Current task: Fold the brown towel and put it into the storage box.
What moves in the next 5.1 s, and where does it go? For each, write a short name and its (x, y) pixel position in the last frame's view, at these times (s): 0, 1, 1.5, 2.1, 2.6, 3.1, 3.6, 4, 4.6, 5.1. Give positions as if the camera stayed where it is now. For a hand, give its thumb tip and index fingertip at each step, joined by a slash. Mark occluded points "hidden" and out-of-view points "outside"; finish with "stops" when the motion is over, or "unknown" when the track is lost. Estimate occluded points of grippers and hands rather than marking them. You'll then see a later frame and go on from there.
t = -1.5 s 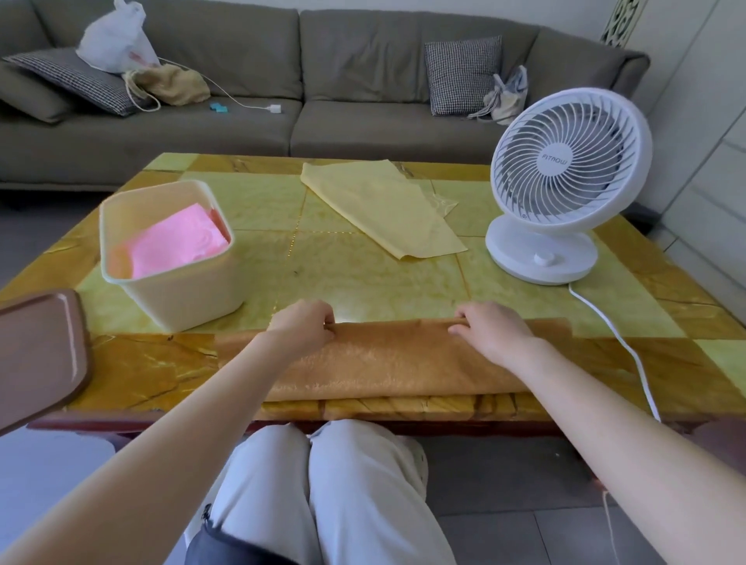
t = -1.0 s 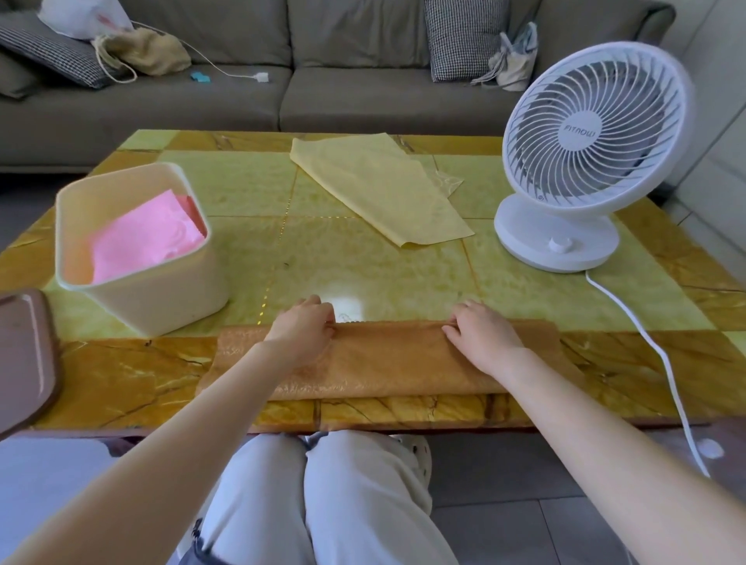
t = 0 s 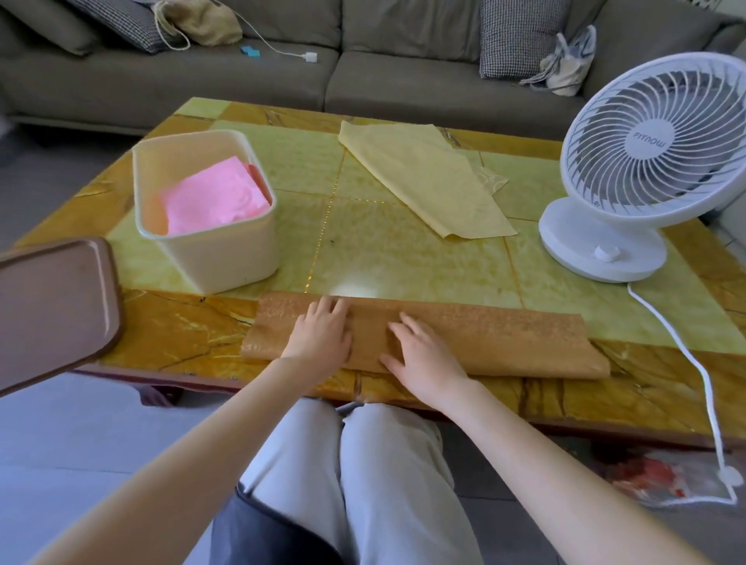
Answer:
brown towel: (429, 335) (414, 332) (458, 336) (467, 328) (473, 330) (483, 332) (463, 323) (417, 311) (428, 316) (427, 313)
left hand: (349, 322)/(347, 299) (281, 342)/(253, 346) (372, 304)/(375, 278) (391, 356)/(391, 336) (394, 337)/(390, 309) (395, 330)/(388, 302) (415, 280)/(401, 255) (455, 319)/(444, 298) (410, 362)/(426, 339) (390, 343)/(405, 332)
right hand: (381, 349)/(389, 315) (371, 348)/(339, 319) (342, 262)/(338, 297) (448, 325)/(470, 344) (463, 332)/(470, 330) (444, 347)/(450, 304) (412, 317)/(404, 306) (467, 283)/(448, 313) (477, 316)/(480, 325) (476, 308)/(480, 335)

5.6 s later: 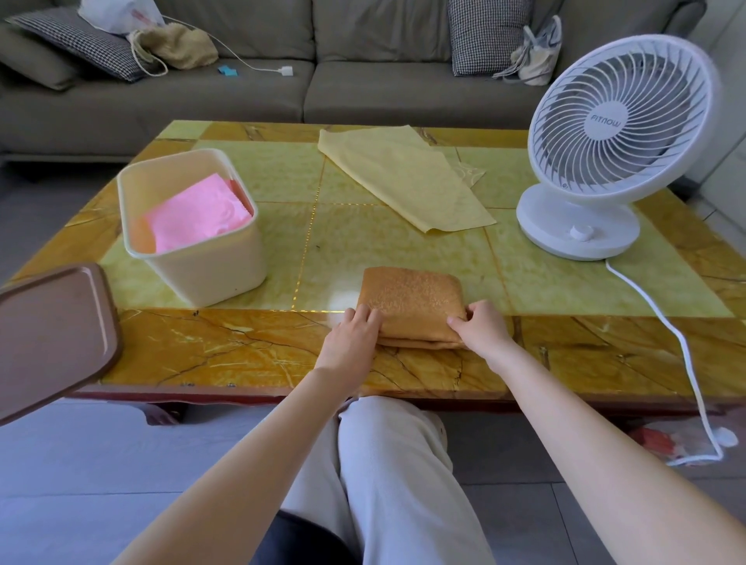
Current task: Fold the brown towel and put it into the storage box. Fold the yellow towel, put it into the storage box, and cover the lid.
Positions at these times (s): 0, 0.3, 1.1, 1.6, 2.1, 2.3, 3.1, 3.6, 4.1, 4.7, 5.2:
brown towel: (410, 306) (410, 309) (321, 211) (288, 276) (233, 218) (197, 162) (179, 200) (185, 207) (194, 211) stops
yellow towel: (407, 176) (407, 176) (407, 176) (407, 176) (407, 176) (407, 176) (407, 176) (407, 176) (407, 176) (405, 173) (390, 236)
left hand: (359, 333)/(377, 317) (354, 331)/(367, 313) (263, 241)/(272, 256) (271, 225)/(267, 211) (136, 188)/(138, 173) (125, 232)/(111, 208) (125, 233)/(125, 217) (124, 231)/(122, 214) (283, 271)/(293, 256) (339, 275)/(342, 268) (374, 310)/(385, 292)
right hand: (450, 314)/(457, 324) (438, 315)/(448, 328) (330, 209)/(333, 198) (308, 268)/(339, 223) (258, 211)/(262, 204) (210, 144)/(222, 135) (201, 221)/(177, 210) (203, 226)/(197, 226) (355, 251)/(345, 245) (434, 241)/(427, 226) (379, 307)/(368, 317)

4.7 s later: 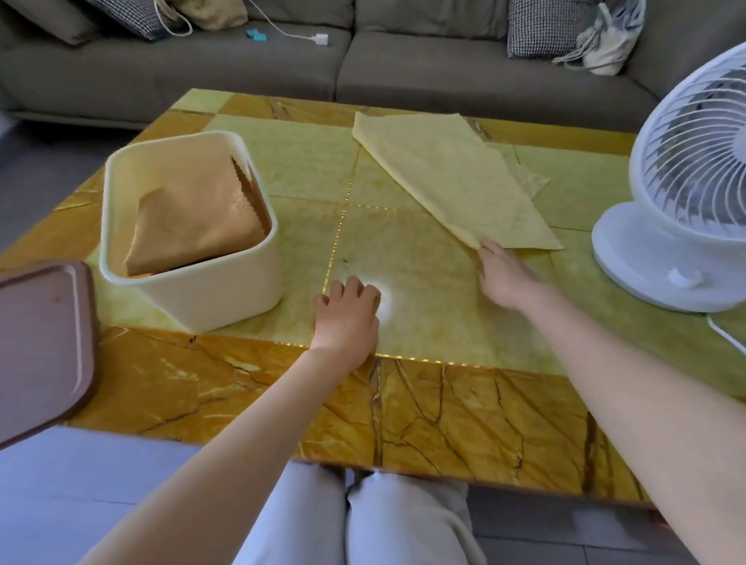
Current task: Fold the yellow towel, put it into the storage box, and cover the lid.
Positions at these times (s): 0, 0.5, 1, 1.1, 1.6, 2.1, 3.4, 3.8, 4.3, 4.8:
yellow towel: (457, 177) (438, 260) (432, 295) (438, 303) (534, 341) (560, 369) (501, 436) (484, 411) (482, 409) (467, 406)
left hand: (369, 303)/(373, 293) (411, 356)/(425, 332) (423, 406)/(430, 369) (440, 415)/(451, 384) (497, 468)/(493, 436) (541, 430)/(551, 412) (430, 490)/(398, 473) (468, 376)/(456, 337) (492, 358)/(470, 321) (405, 305)/(400, 304)
right hand: (487, 267)/(478, 246) (420, 358)/(404, 367) (512, 358)/(510, 336) (516, 365)/(516, 343) (646, 451)/(624, 430) (675, 494)/(654, 461) (615, 552)/(565, 492) (553, 411)/(541, 356) (540, 393)/(543, 346) (525, 375)/(543, 355)

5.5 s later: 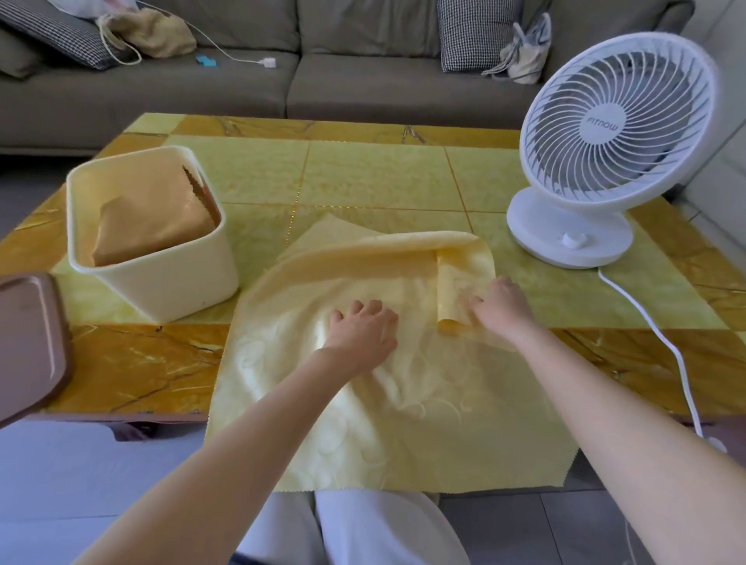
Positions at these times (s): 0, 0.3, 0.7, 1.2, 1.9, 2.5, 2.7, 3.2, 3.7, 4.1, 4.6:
yellow towel: (396, 361) (398, 354) (403, 350) (409, 357) (425, 400) (416, 394) (420, 377) (420, 320) (423, 323) (417, 329) (413, 333)
left hand: (395, 334)/(395, 309) (400, 333)/(399, 302) (383, 290)/(386, 263) (377, 321)/(390, 306) (342, 432)/(350, 434) (371, 348)/(372, 328) (379, 337)/(376, 318) (373, 304)/(374, 296) (337, 311)/(339, 312) (277, 370)/(283, 332) (270, 334)/(280, 334)
right hand: (473, 296)/(498, 286) (485, 272)/(488, 263) (436, 286)/(413, 276) (542, 349)/(503, 337) (597, 468)/(566, 450) (541, 382)/(523, 345) (491, 358)/(493, 324) (469, 300)/(469, 278) (358, 382)/(373, 351) (333, 385)/(337, 365) (386, 360)/(365, 342)

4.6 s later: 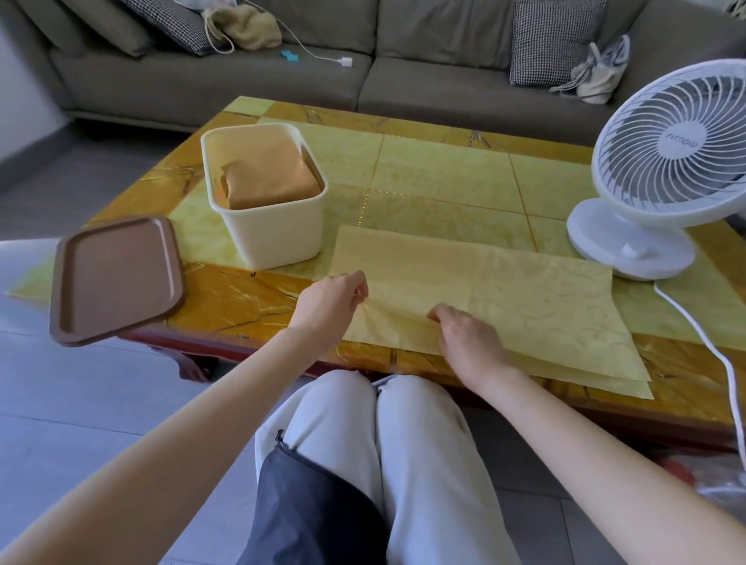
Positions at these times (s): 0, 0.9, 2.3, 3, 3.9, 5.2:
yellow towel: (478, 305) (469, 303) (463, 317) (476, 340) (460, 325) (475, 333)
left hand: (354, 287)/(361, 289) (311, 305)/(328, 295) (421, 364)/(436, 347) (441, 304)/(442, 302) (445, 287)/(439, 286) (356, 283)/(340, 279)
right hand: (448, 327)/(430, 310) (486, 361)/(463, 347) (555, 382)/(540, 370) (582, 321)/(578, 335) (549, 311)/(549, 301) (479, 302)/(464, 290)

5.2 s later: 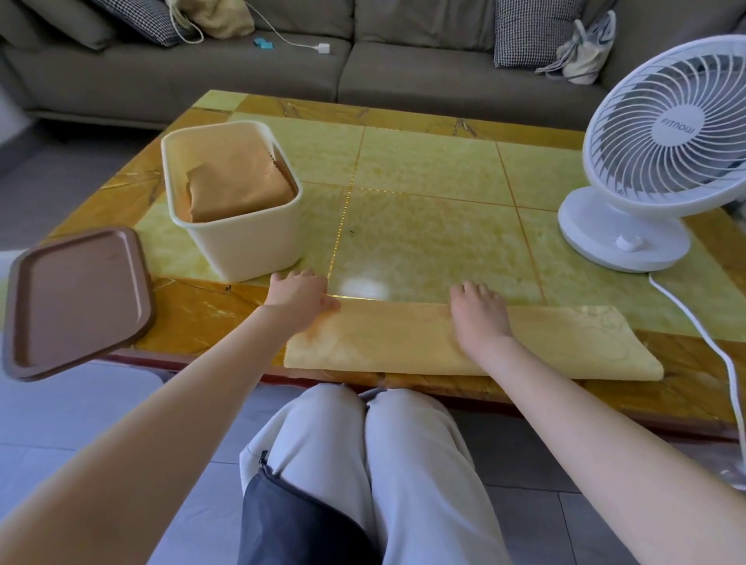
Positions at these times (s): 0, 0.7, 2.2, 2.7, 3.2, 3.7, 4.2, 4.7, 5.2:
yellow towel: (466, 339) (460, 335) (503, 334) (511, 335) (522, 339) (544, 351) (564, 364) (500, 330) (427, 308)
left hand: (339, 291)/(322, 287) (328, 327)/(285, 303) (401, 340)/(411, 310) (385, 327)/(397, 302) (405, 335)/(429, 313) (428, 351)/(429, 323) (459, 340)/(451, 326) (413, 290)/(407, 259) (413, 236)/(404, 222)
right hand: (470, 306)/(454, 293) (367, 337)/(374, 306) (460, 304)/(473, 319) (483, 318)/(493, 332) (497, 330)/(497, 334) (526, 357)/(559, 316) (537, 366)/(536, 333) (438, 327)/(449, 311) (434, 249)/(402, 272)

